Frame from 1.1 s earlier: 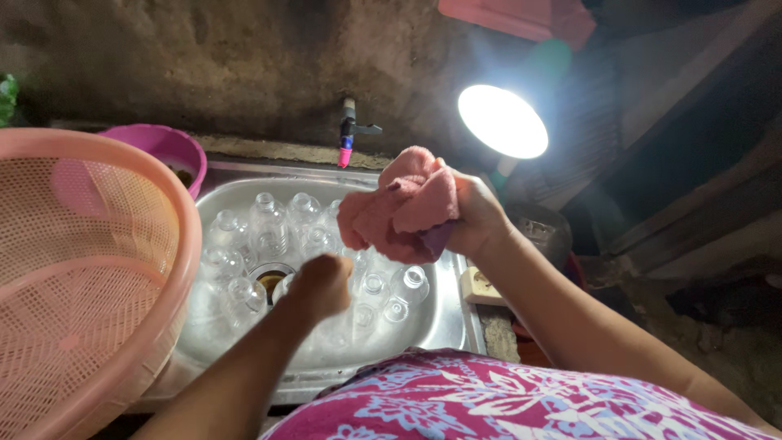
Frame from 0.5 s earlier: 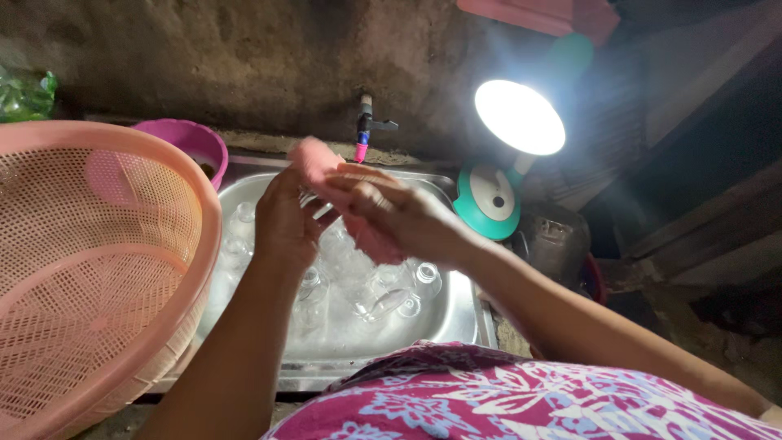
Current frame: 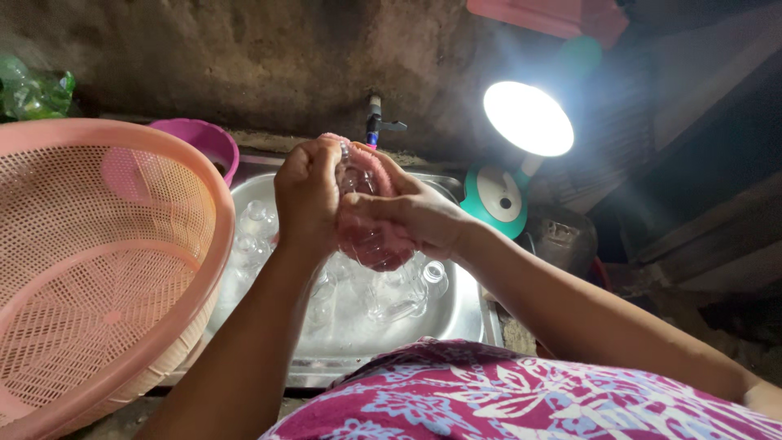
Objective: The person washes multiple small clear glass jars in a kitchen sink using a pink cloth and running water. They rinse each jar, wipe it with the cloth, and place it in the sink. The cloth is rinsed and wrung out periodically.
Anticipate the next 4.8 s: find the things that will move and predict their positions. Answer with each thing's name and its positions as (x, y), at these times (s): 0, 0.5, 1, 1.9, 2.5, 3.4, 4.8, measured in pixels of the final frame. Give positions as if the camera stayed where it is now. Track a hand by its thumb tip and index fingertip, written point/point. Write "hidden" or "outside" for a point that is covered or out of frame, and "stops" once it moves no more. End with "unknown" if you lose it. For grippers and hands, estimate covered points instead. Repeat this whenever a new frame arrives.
pink cloth: (373, 202) (390, 234) (382, 216) (353, 244) (342, 270) (327, 219) (345, 191)
clear plastic bottle: (364, 208) (377, 218) (362, 196) (291, 155) (273, 154) (267, 190) (325, 214)
left hand: (330, 146)/(339, 150) (350, 136)/(350, 134) (352, 145)/(336, 166) (284, 97)/(245, 104) (311, 136)/(226, 108) (287, 159)/(232, 162) (369, 231)/(306, 201)
right hand: (364, 206)/(337, 154) (377, 195)/(355, 207) (376, 148)/(361, 128) (352, 179)/(298, 198) (347, 187)/(312, 241) (336, 190)/(320, 175) (324, 158)/(317, 151)

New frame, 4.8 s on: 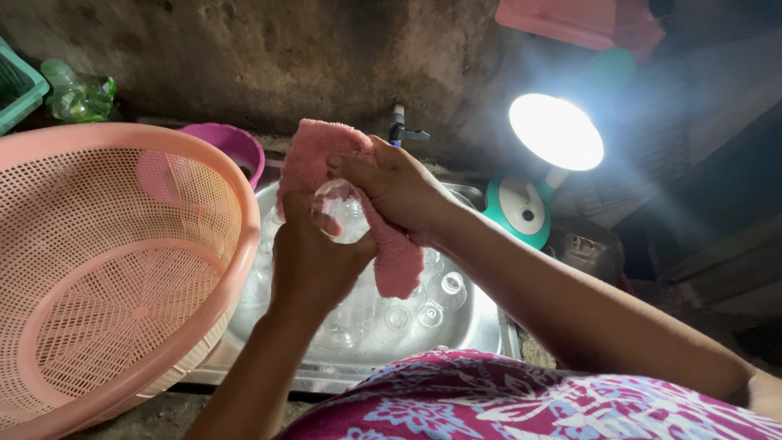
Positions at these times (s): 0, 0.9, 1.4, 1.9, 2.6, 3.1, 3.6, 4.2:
pink cloth: (360, 196) (363, 174) (385, 221) (374, 261) (373, 268) (372, 263) (364, 274) (323, 126)
clear plastic bottle: (341, 218) (350, 192) (332, 166) (315, 144) (325, 139) (324, 135) (315, 131) (286, 156)
left hand: (384, 235)/(322, 204) (393, 206)/(338, 186) (353, 141)/(318, 149) (350, 128)/(281, 127) (378, 155)/(294, 127) (378, 147)/(292, 126) (365, 145)/(286, 128) (302, 142)/(275, 156)
right hand: (341, 162)/(334, 156) (369, 104)/(357, 124) (380, 123)/(328, 145) (365, 171)/(324, 197) (365, 185)/(337, 223) (362, 181)/(332, 207) (376, 183)/(345, 230) (316, 180)/(332, 126)

